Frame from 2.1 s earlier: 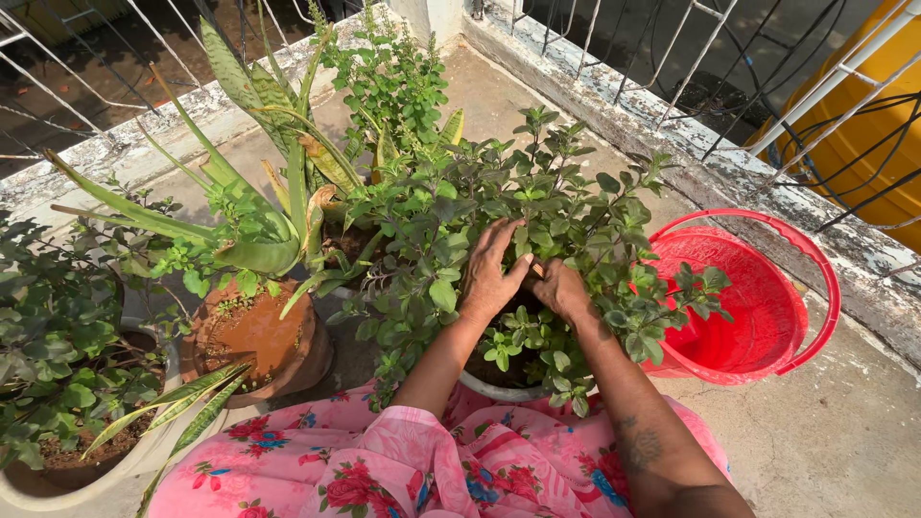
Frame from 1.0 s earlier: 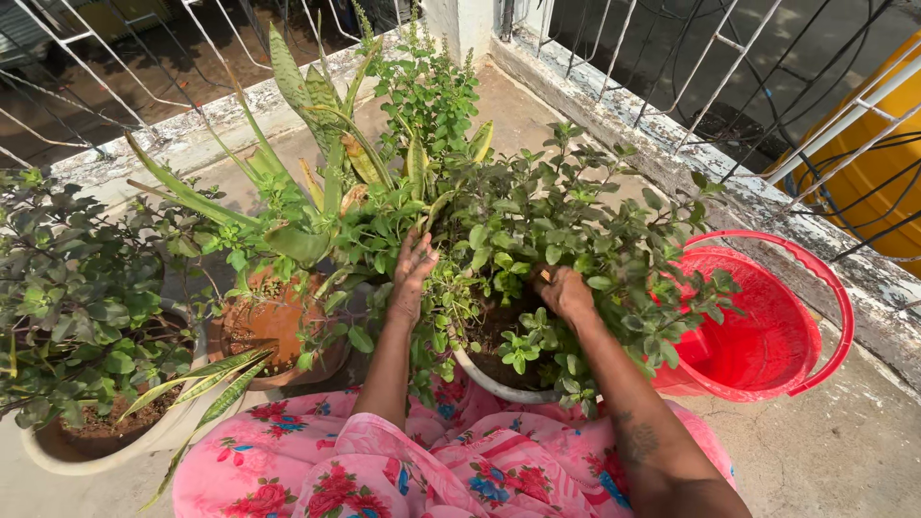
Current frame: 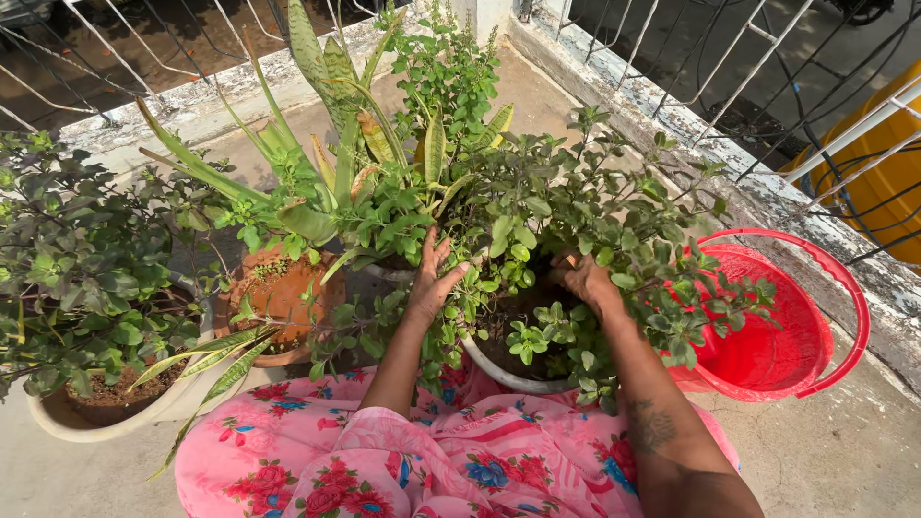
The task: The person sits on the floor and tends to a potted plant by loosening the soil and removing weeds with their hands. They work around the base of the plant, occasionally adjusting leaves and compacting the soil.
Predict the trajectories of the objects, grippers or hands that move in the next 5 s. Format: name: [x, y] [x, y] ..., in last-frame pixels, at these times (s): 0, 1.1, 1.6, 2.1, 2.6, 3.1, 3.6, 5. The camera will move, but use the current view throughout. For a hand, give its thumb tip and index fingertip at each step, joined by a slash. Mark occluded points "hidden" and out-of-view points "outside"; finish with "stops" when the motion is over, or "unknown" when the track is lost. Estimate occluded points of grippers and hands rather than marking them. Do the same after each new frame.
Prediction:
wooden-handled digging tool: [570, 260] [619, 298] [604, 273] [608, 256] [714, 271] [618, 270] [607, 283] [629, 289]
left hand: [466, 266]/[431, 227] [547, 386]/[543, 368] [625, 393]/[637, 376] [562, 332]/[574, 307] [566, 323]/[557, 280] [564, 304]/[547, 273] [567, 311]/[544, 267] [571, 317]/[559, 273]
right hand: [561, 257]/[553, 258] [609, 303]/[611, 293] [592, 281]/[588, 266] [631, 263]/[629, 250] [747, 275]/[745, 264] [606, 283]/[603, 273] [589, 294]/[591, 282] [609, 297]/[612, 288]

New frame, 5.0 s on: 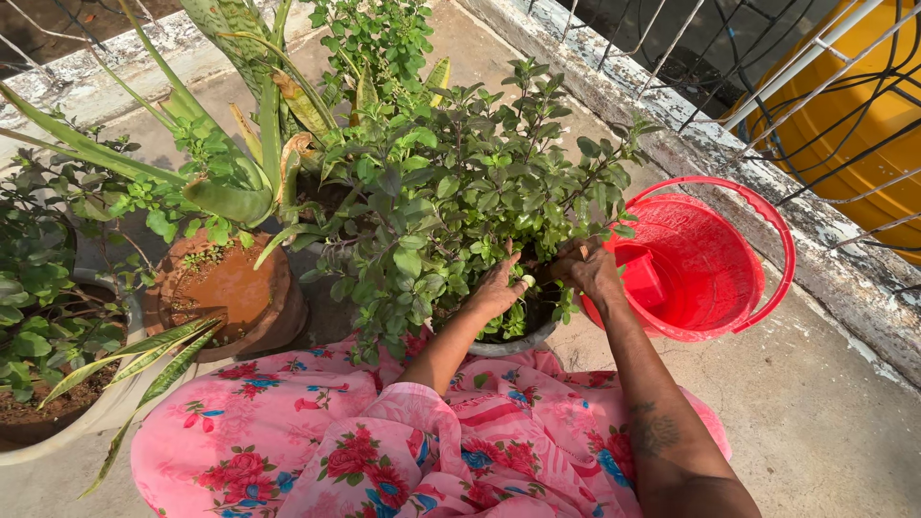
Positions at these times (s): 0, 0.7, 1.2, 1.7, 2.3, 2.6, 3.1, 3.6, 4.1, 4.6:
wooden-handled digging tool: [580, 253] [571, 280] [555, 295] [567, 292] [550, 313] [543, 317] [550, 328] [523, 329] [575, 308] [634, 286]
left hand: [525, 285]/[510, 242] [526, 287]/[520, 253] [525, 290]/[511, 241] [528, 292]/[514, 240] [530, 292]/[517, 241] [528, 292]/[517, 242] [538, 294]/[543, 268] [483, 298]/[487, 286] [522, 317]/[523, 320] [584, 302]/[582, 282]
right hand: [561, 263]/[563, 253] [555, 298]/[557, 289] [538, 307]/[535, 297] [548, 308]/[550, 300] [536, 324]/[536, 316] [530, 327]/[526, 313] [549, 344]/[540, 333] [520, 342]/[514, 333] [579, 320]/[566, 307] [614, 297]/[610, 282]

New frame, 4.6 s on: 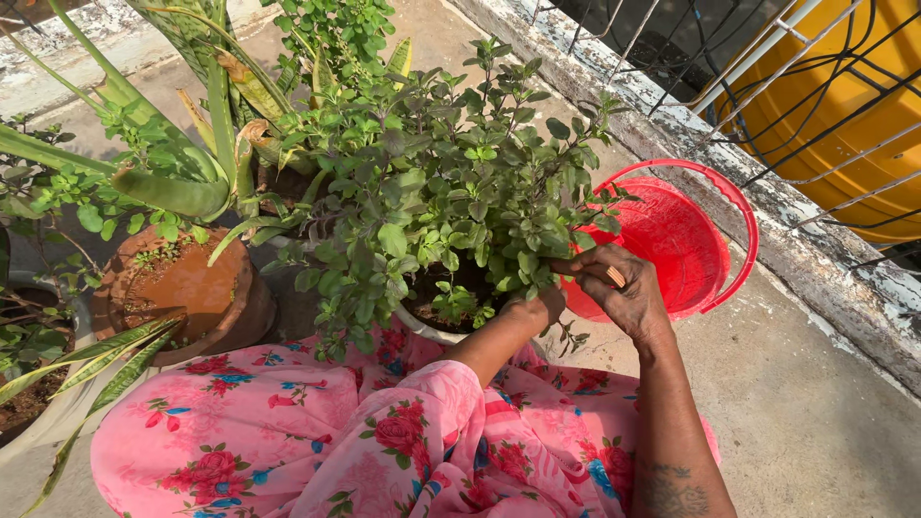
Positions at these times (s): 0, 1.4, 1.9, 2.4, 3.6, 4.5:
wooden-handled digging tool: [602, 270] [547, 253] [536, 280] [542, 242] [552, 237] [532, 250]
left hand: [556, 286]/[553, 267] [487, 290]/[481, 243] stops
right hand: [582, 282]/[578, 268] [532, 256]/[535, 244] [545, 269]/[544, 262] [532, 252]/[526, 240] [538, 245]/[536, 233] [524, 258]/[522, 248]

